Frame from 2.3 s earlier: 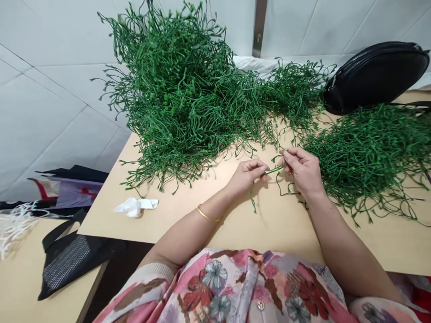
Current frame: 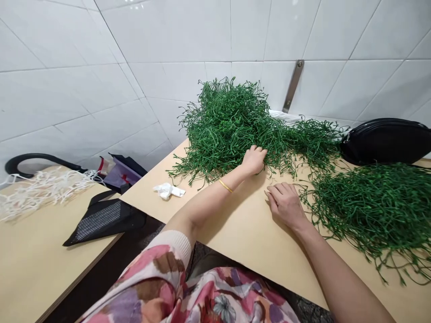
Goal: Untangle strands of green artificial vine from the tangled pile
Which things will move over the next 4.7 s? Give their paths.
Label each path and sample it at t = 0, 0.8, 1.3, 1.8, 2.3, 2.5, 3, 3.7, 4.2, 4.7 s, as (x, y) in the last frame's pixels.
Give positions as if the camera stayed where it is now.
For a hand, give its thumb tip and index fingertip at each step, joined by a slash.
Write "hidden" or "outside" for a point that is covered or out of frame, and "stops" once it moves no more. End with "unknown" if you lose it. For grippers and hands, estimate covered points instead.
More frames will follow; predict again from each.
green artificial vine strand: hidden (260, 172) (260, 173) (257, 193) (266, 185) (261, 181) (273, 182) (291, 212) (296, 209) hidden
left hand: (266, 159)/(268, 160) (248, 153)/(251, 155) (247, 149)/(246, 152) (250, 156)/(249, 157) (257, 162)/(261, 163) (243, 171)/(243, 167) (232, 165)/(238, 154) (231, 163)/(234, 148) (244, 183)/(246, 183) (264, 184)/(260, 183)
right hand: (268, 193)/(267, 193) (263, 165)/(263, 167) (268, 175)/(262, 170) (265, 203)/(263, 205) (276, 182)/(273, 186) (266, 180)/(264, 180) (278, 179)/(277, 182) (297, 213)/(295, 216) (301, 194)/(300, 194) (276, 206)/(277, 202)

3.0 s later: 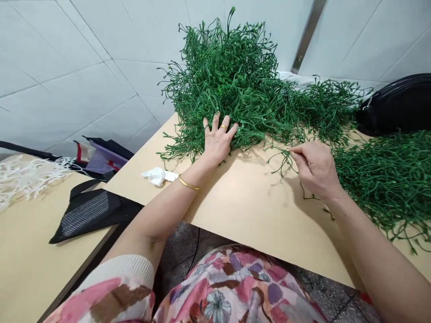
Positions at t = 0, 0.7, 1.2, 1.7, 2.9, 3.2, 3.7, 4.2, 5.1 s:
green artificial vine strand: (284, 160) (304, 193) (312, 189) hidden hidden hidden hidden hidden hidden
left hand: (233, 143)/(240, 128) (232, 141)/(234, 121) (250, 163)/(252, 163) (273, 162)/(267, 162) (228, 58)/(233, 61) (254, 163)/(257, 156) (207, 117)/(203, 121) (265, 163)/(270, 154) (246, 130)/(251, 128)
right hand: (292, 156)/(290, 159) (313, 193)/(309, 197) (319, 173)/(316, 172) (287, 187)/(287, 181) (300, 167)/(299, 170) (293, 148)/(289, 153) (248, 136)/(246, 123) (292, 125)/(292, 119) (322, 134)/(323, 142)

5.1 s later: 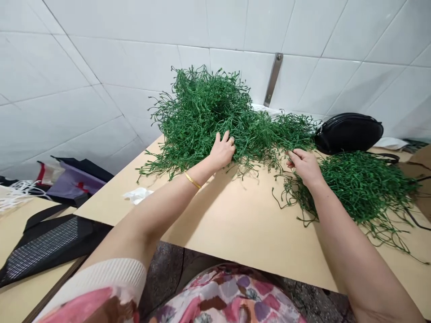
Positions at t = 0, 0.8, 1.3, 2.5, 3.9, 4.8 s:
left hand: (230, 151)/(234, 149) (265, 156)/(275, 152) (261, 161)/(251, 150) (258, 156)/(258, 135) (227, 136)/(232, 134) (242, 156)/(237, 154)
right hand: (289, 154)/(291, 160) (281, 161)/(281, 169) (329, 152)/(322, 162) (318, 152)/(321, 167) (265, 176)/(264, 175) (280, 166)/(275, 165)

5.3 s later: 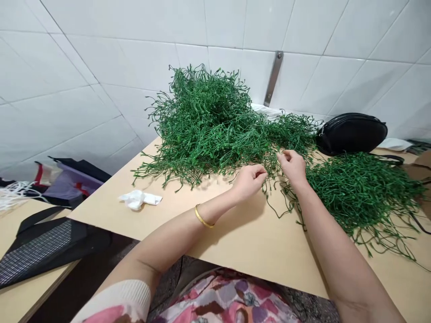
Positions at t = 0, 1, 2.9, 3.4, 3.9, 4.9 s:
tangled clump of green artificial vine: (271, 168) (253, 183) (258, 72) (265, 152) (258, 179) (267, 182)
left hand: (265, 175)/(266, 180) (255, 173)/(250, 173) (233, 13)/(246, 38) (263, 129)/(254, 136) (252, 159)/(249, 161) (257, 165)/(249, 169)
right hand: (278, 155)/(279, 156) (252, 166)/(257, 167) (221, 154)/(220, 135) (273, 164)/(279, 170) (286, 166)/(282, 165) (288, 168)/(280, 172)

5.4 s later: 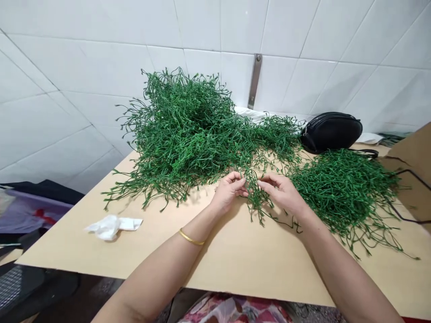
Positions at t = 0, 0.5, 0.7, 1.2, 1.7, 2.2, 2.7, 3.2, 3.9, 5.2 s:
tangled clump of green artificial vine: (256, 193) (258, 195) (257, 194) (257, 191) (256, 206) (248, 211) (230, 191) (240, 202) hidden (256, 162)
left hand: (249, 179)/(243, 181) (250, 181)/(245, 184) (250, 180)/(244, 183) (247, 176)/(240, 180) (258, 192)/(256, 189) (251, 181)/(246, 185) (222, 161)/(223, 166) (251, 183)/(246, 186) (251, 191)/(249, 194) (268, 165)/(266, 167)
right hand: (258, 184)/(256, 185) (271, 134)/(277, 136) (251, 134)/(262, 139) (270, 155)/(271, 157) (267, 186)/(270, 196) (264, 206)/(252, 196) (282, 177)/(280, 178) (258, 197)/(260, 198) (286, 185)/(287, 178) (303, 168)/(295, 172)

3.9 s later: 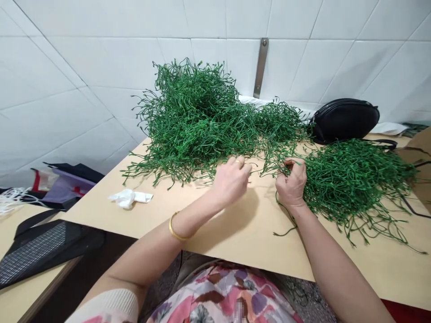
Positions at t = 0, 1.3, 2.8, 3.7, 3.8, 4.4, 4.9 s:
small green artificial vine sprig: hidden hidden (266, 164) (251, 171) (254, 170) (250, 171) (247, 171)
left hand: (246, 174)/(245, 177) (264, 149)/(263, 152) (266, 166)/(265, 174) (253, 167)/(248, 165) (254, 169)/(248, 166) (249, 175)/(243, 170) (248, 177)/(240, 171)
right hand: (283, 171)/(284, 164) (301, 154)/(294, 159) (272, 169)/(274, 170) (292, 236)/(292, 238) (289, 237)/(289, 239) (279, 181)/(278, 186) (278, 171)/(273, 165)

